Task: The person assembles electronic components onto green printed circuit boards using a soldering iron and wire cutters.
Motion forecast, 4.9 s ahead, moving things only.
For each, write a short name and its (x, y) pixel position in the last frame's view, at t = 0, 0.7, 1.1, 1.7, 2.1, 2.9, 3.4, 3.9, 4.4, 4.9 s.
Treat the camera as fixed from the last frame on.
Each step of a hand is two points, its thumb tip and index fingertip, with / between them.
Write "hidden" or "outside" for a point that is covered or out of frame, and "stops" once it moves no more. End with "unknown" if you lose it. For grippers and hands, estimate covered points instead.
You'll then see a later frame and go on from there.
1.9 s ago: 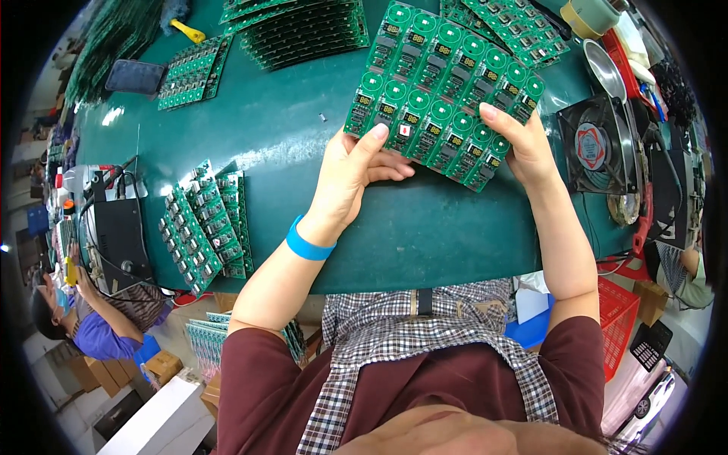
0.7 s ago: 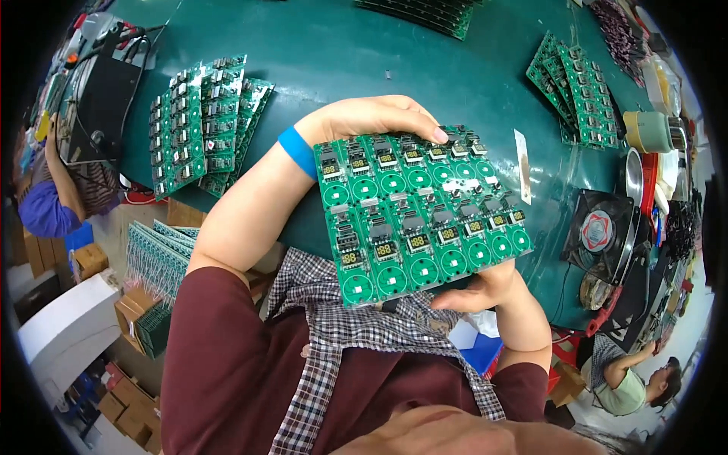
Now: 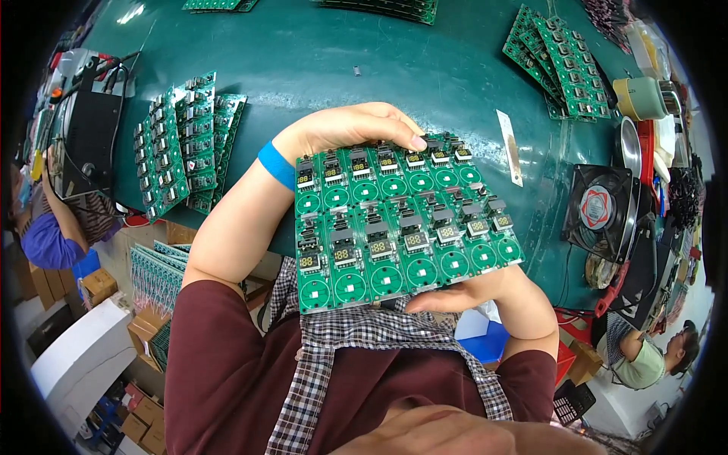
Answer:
green circuit board panel: (403, 218) (399, 221) (413, 191) (413, 176) (410, 176) (431, 164) (442, 126) (445, 126) (450, 128) (458, 138)
left hand: (418, 144)/(425, 149) (418, 152)/(428, 164) (417, 122)/(434, 126) (409, 117)/(430, 99) (407, 126)/(432, 102) (376, 104)/(402, 59) (360, 119)/(352, 99) (356, 124)/(349, 104) (357, 123)/(350, 104) (364, 123)/(357, 106)
right hand: (410, 314)/(393, 269) (407, 316)/(389, 274) (422, 292)/(424, 236) (422, 257)/(421, 233) (416, 266)/(415, 243) (482, 192)/(478, 158) (497, 185)/(487, 156) (500, 188)/(488, 156) (498, 192)/(494, 158) (498, 206)/(503, 171)

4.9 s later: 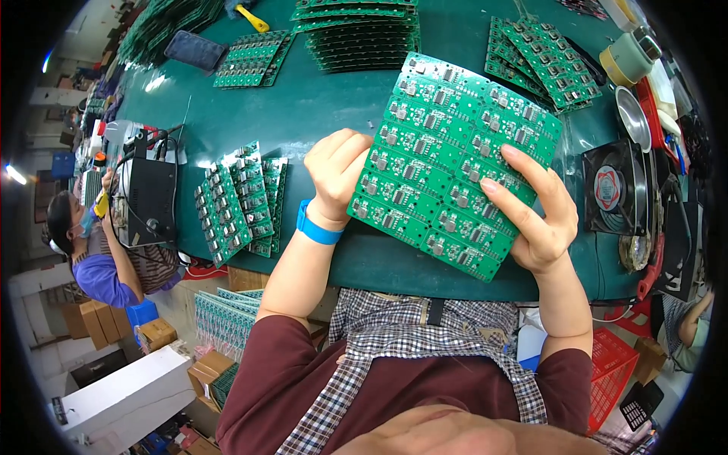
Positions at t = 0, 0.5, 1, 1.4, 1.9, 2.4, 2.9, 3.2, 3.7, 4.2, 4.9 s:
green circuit board panel: (453, 163) (455, 153) (451, 156) (435, 170) (442, 153) (446, 152) (446, 176) (444, 176) (449, 171) stops
left hand: (381, 167)/(373, 155) (382, 168)/(374, 150) (382, 169)/(373, 152) (379, 147)/(369, 135) (399, 152)/(358, 125) (411, 146)/(391, 103) (394, 185)/(410, 178) (405, 198)/(420, 215) (406, 201)/(419, 216) (408, 195)/(419, 207) (403, 185)/(417, 187)
right hand: (500, 211)/(489, 179) (507, 205)/(488, 181) (508, 200)/(486, 173) (486, 199)/(479, 169) (494, 188)/(476, 171) (493, 179)/(481, 179) (490, 201)/(486, 172) (497, 199)/(490, 174) (502, 199)/(494, 178) (487, 194)/(485, 164) (493, 182)/(488, 158)

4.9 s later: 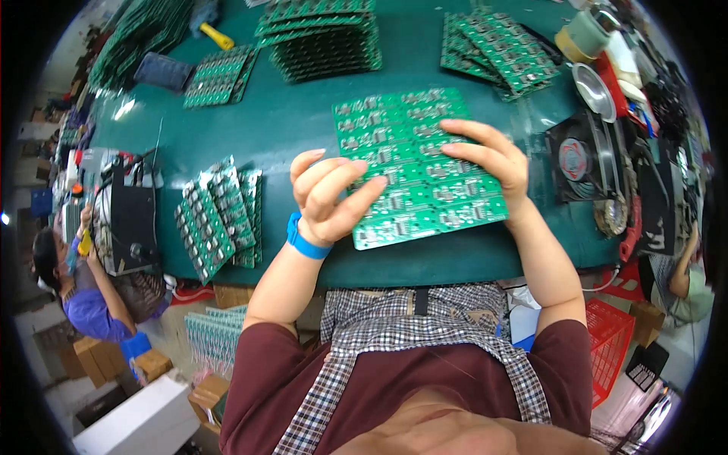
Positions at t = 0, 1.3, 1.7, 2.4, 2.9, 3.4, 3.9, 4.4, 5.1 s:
green circuit board panel: (415, 165) (524, 48) (512, 50) stops
green circuit board panel: (318, 8) (318, 8) (318, 8) (351, 50) (398, 138) (419, 176) (417, 176) (416, 180) (415, 164)
left hand: (372, 182)/(384, 181) (362, 96)/(357, 85) (350, 98)/(344, 85) (373, 126)/(349, 100) (375, 159)/(369, 137) (382, 147)/(380, 135) (380, 149)/(384, 139) (379, 147)/(384, 139) (383, 176)/(387, 149)
right hand: (457, 168)/(449, 146) (536, 35)/(540, 31) outside (399, 43)/(410, 27) (454, 115)/(452, 104) (461, 139)/(447, 131) (463, 150)/(451, 138) (461, 148)/(449, 137) (468, 173)/(461, 140)

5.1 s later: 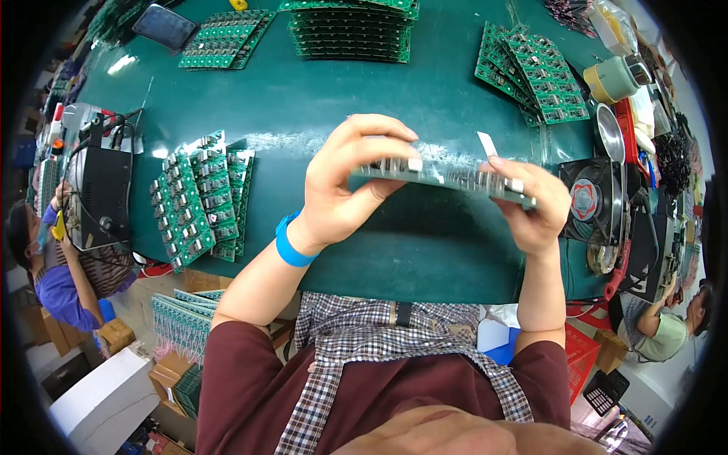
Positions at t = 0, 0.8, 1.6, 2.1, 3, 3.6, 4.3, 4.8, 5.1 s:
green circuit board panel: (444, 180) (471, 155) (480, 198) (474, 192) (481, 200) (479, 196) (468, 173) stops
left hand: (402, 185)/(416, 158) (375, 165)/(404, 144) (388, 158)/(414, 141) (394, 155)/(391, 108) (393, 159)/(418, 142) (388, 155)/(414, 138) (395, 165)/(400, 102) (390, 162)/(384, 99) (382, 157)/(380, 100)
right hand: (489, 196)/(492, 162) (498, 188)/(506, 161) (466, 248)/(456, 241) (464, 261)/(444, 266) (466, 253)/(457, 245) (464, 259)/(452, 256) (450, 246)/(431, 232) (430, 247)/(415, 235) (434, 241)/(411, 237)

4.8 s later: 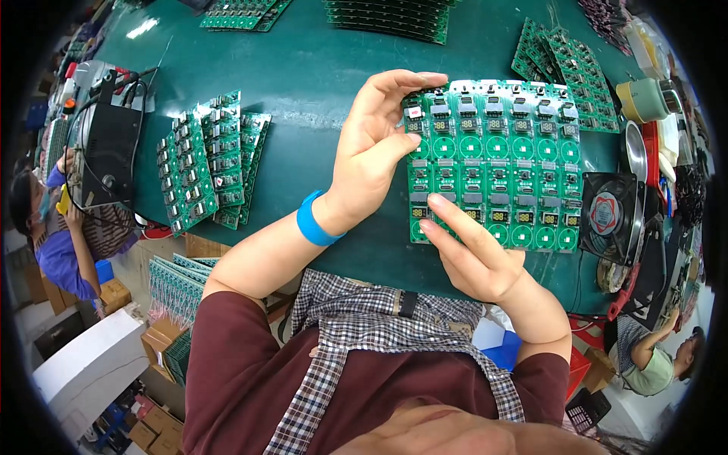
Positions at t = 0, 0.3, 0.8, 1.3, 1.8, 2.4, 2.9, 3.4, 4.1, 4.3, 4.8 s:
green circuit board panel: (495, 166) (495, 165) (494, 164) (493, 171) (490, 175) (495, 180) (504, 185) stops
left hand: (420, 141)/(422, 74) (411, 136)/(418, 74) (416, 140)/(419, 76) (401, 155)/(423, 85) (414, 152)/(424, 85) (419, 150)/(433, 93) (431, 153)/(447, 103) stops
right hand: (448, 239)/(435, 223) (453, 232)/(431, 225) (449, 238)/(436, 225) (461, 245)/(442, 241) (467, 245)/(454, 235) (477, 241)/(469, 227) (480, 241)/(479, 226) (481, 243)/(475, 231) (476, 247)/(472, 235) (477, 246)/(472, 232) (480, 247)/(476, 229)

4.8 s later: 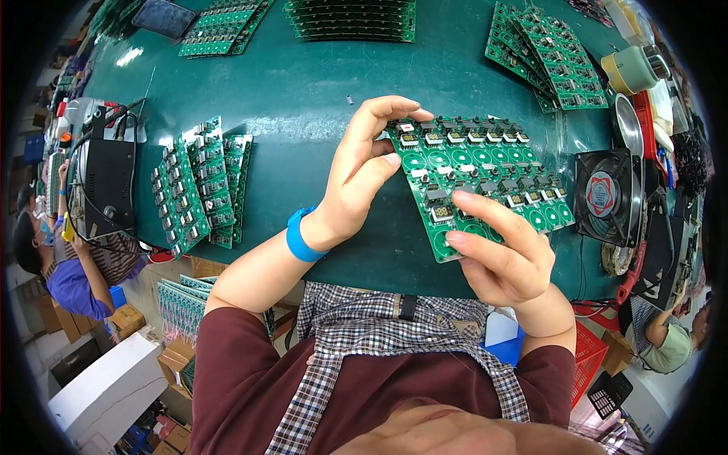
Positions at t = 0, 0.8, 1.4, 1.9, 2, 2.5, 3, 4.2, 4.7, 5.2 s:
green circuit board panel: (482, 182) (487, 166) (562, 54) (558, 49) (566, 58) stops
green circuit board panel: hidden outside outside outside outside outside outside (446, 139) (446, 177) (440, 194)
left hand: (398, 160)/(412, 105) (353, 107)/(372, 67) (495, 39)/(479, 5) (530, 33)/(495, 15) (496, 6)/(484, 14) outside (328, 64)/(335, 55) (392, 134)/(400, 100) (389, 132)/(410, 115) (392, 144)/(421, 132)
right hand: (465, 247)/(453, 229) (437, 270)/(445, 243) (470, 229)/(481, 216) (459, 203)/(465, 195) (474, 191)/(478, 188) (456, 95)/(444, 91) outside (489, 138)/(474, 123) (523, 195)/(480, 136) (516, 238)/(471, 158)

